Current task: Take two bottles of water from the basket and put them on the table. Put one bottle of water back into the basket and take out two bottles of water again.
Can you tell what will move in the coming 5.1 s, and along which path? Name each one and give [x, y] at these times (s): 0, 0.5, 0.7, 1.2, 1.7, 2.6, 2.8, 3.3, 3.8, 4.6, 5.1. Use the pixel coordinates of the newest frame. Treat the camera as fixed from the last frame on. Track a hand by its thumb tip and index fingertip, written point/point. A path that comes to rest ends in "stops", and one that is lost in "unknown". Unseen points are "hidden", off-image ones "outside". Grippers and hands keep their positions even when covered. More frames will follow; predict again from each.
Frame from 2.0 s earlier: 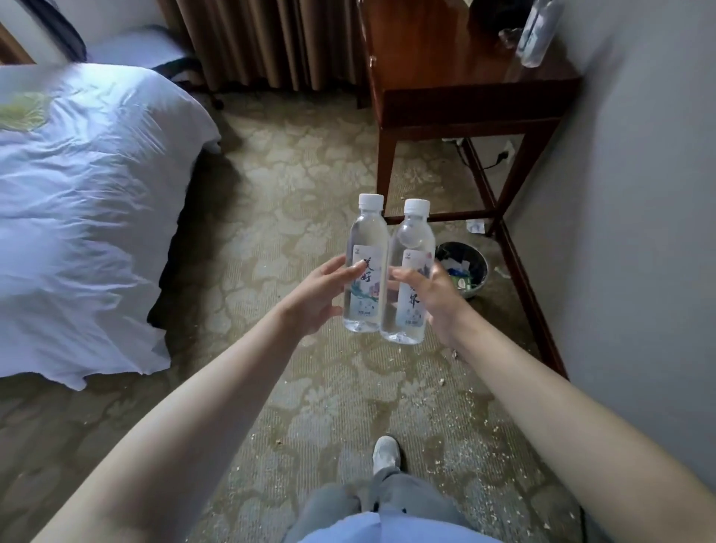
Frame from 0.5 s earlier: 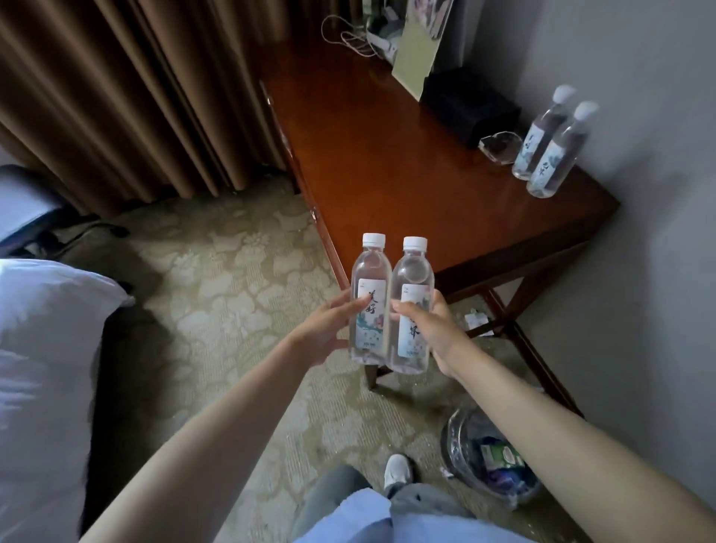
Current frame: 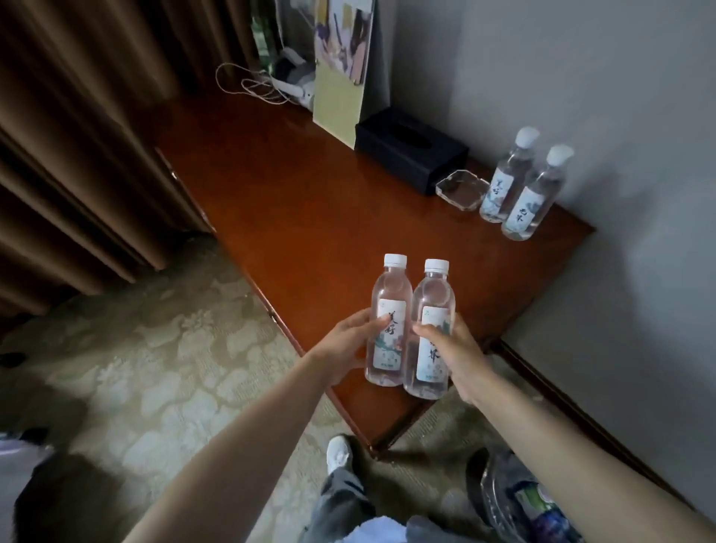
clear water bottle with white cap: [389, 324] [439, 270] [457, 263] [455, 259] [456, 259] [502, 295] [553, 340] outside outside hidden hidden
clear water bottle with white cap: [431, 331] [472, 286] [499, 274] [569, 228] [570, 215] [570, 215] [570, 215] [570, 215] hidden hidden hidden
left hand: [389, 318]/[395, 316] [442, 260]/[450, 264] [461, 251]/[465, 261] [452, 247]/[459, 258] [453, 247]/[460, 258] [506, 287]/[507, 291] [557, 334]/[563, 337] outside outside unknown
right hand: [410, 324]/[418, 309] [453, 268]/[468, 266] [476, 259]/[492, 257] [540, 226]/[576, 221] [539, 218]/[583, 205] [576, 296]/[570, 296] [597, 345]/[578, 346] outside outside unknown

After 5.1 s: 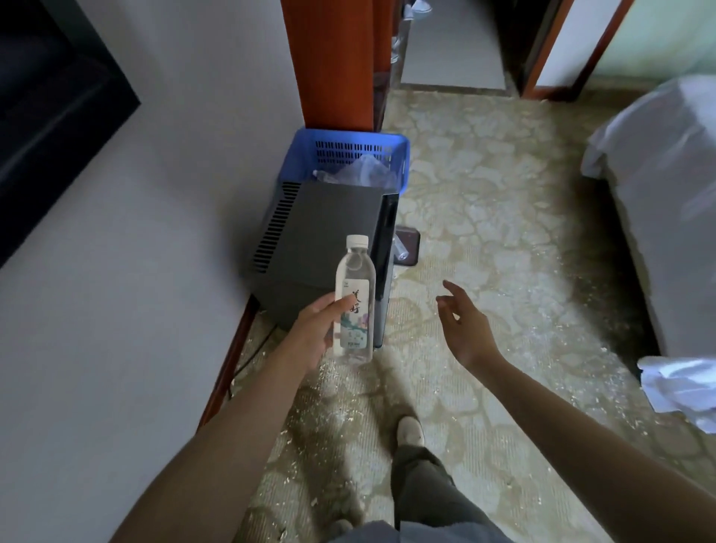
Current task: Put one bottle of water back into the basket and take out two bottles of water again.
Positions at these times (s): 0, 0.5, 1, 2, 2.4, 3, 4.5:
clear water bottle with white cap: [355, 302] [368, 212] [371, 152] [384, 105] [361, 88] [374, 77] [395, 41]
left hand: [353, 299]/[357, 296] [367, 207]/[369, 209] [369, 149]/[375, 148] [389, 97]/[385, 106] [364, 77]/[362, 89] [372, 71]/[371, 79] [395, 38]/[390, 41]
right hand: [442, 299]/[443, 279] [441, 195]/[439, 192] [437, 133]/[430, 136] [425, 82]/[418, 89] [401, 67]/[394, 72] [400, 58]/[391, 63] [387, 32]/[378, 38]

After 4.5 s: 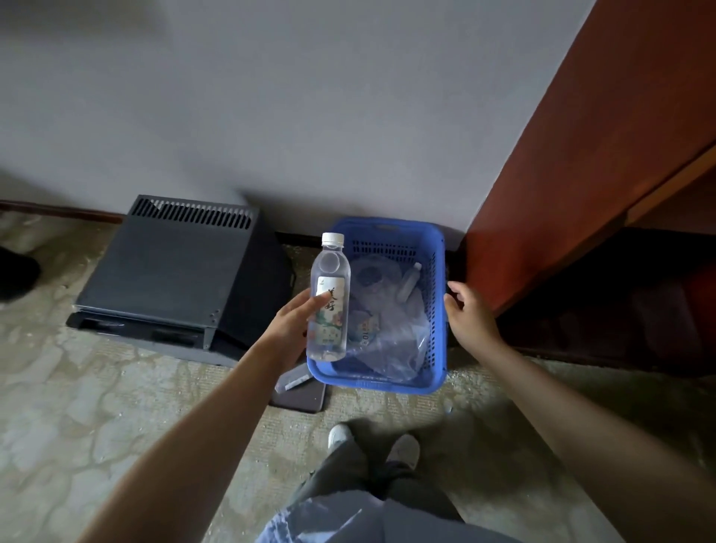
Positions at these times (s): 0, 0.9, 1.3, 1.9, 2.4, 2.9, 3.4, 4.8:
clear water bottle with white cap: [329, 300] [360, 216] [370, 269] [361, 301] [358, 288] [365, 285] [367, 270] [276, 190]
clear water bottle with white cap: [408, 283] [408, 283] [408, 283] [408, 283] [409, 280] [405, 289] [386, 270] [336, 167]
left hand: [330, 296]/[340, 292] [360, 211]/[366, 208] [372, 263]/[373, 261] [363, 300]/[364, 295] [360, 286]/[362, 285] [365, 282]/[368, 279] [367, 264]/[371, 263] [268, 174]/[281, 175]
right hand: [445, 295]/[448, 283] [445, 227]/[445, 218] [422, 272]/[422, 262] [407, 285]/[407, 284] [398, 285]/[407, 276] [396, 289]/[398, 289] [391, 274]/[386, 264] [323, 140]/[304, 156]

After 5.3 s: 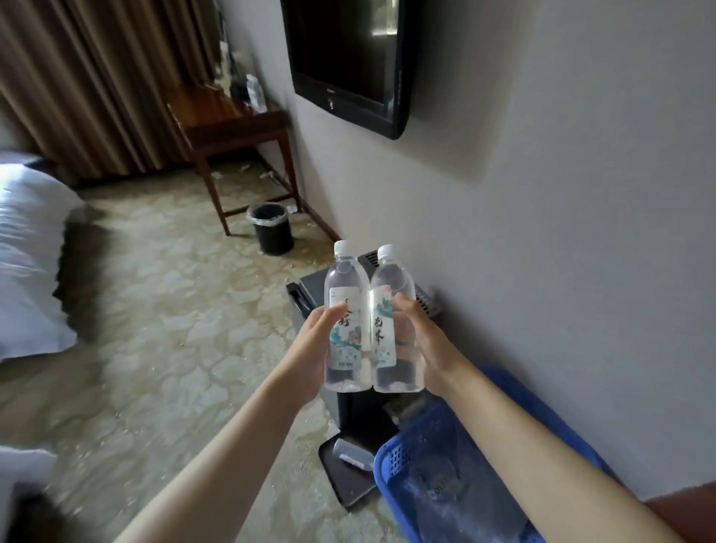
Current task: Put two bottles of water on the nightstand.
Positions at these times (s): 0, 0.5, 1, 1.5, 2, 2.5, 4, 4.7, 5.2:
clear water bottle with white cap: [347, 320] [167, 301] [127, 276] [122, 234] [66, 207] [6, 191] outside outside outside
clear water bottle with white cap: [394, 322] [191, 299] [152, 265] [141, 218] [82, 191] [27, 176] outside outside outside
left hand: [347, 304]/[353, 314] [159, 279]/[180, 295] [116, 255]/[146, 275] [117, 223]/[127, 233] [55, 186]/[78, 207] outside/[25, 189] outside outside outside
right hand: [388, 295]/[368, 301] [158, 290]/[203, 283] [141, 253]/[143, 265] [128, 201]/[128, 222] [59, 175]/[74, 200] [0, 160]/[23, 188] outside outside outside

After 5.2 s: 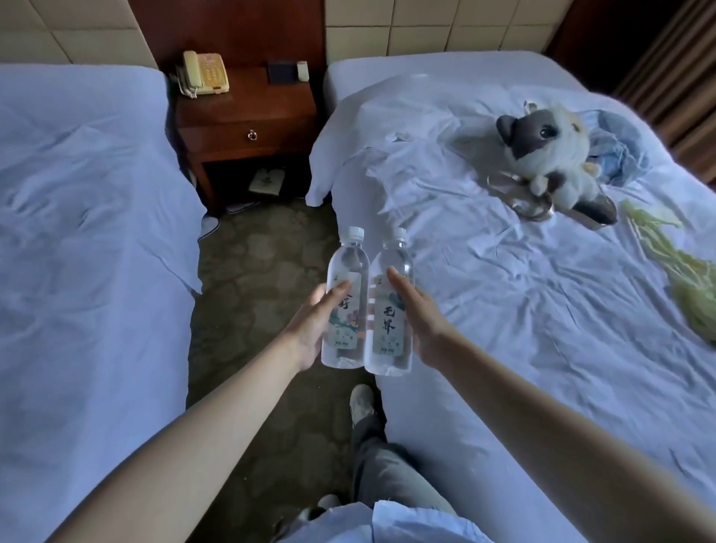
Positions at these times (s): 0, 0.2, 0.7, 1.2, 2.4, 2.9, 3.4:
clear water bottle with white cap: [347, 301] [350, 241] [317, 156] [266, 84] [227, 15] [237, 33] [236, 51]
clear water bottle with white cap: [392, 306] [389, 242] [348, 152] [292, 80] outside [251, 31] [252, 54]
left hand: [355, 279]/[350, 282] [356, 218]/[354, 229] [317, 142]/[320, 151] [266, 64]/[271, 82] [231, 11]/[229, 13] [242, 29]/[236, 31] [243, 53]/[234, 47]
right hand: [384, 272]/[372, 285] [383, 210]/[371, 225] [340, 127]/[334, 144] [283, 52]/[281, 77] outside [246, 35]/[250, 29] [248, 59]/[251, 50]

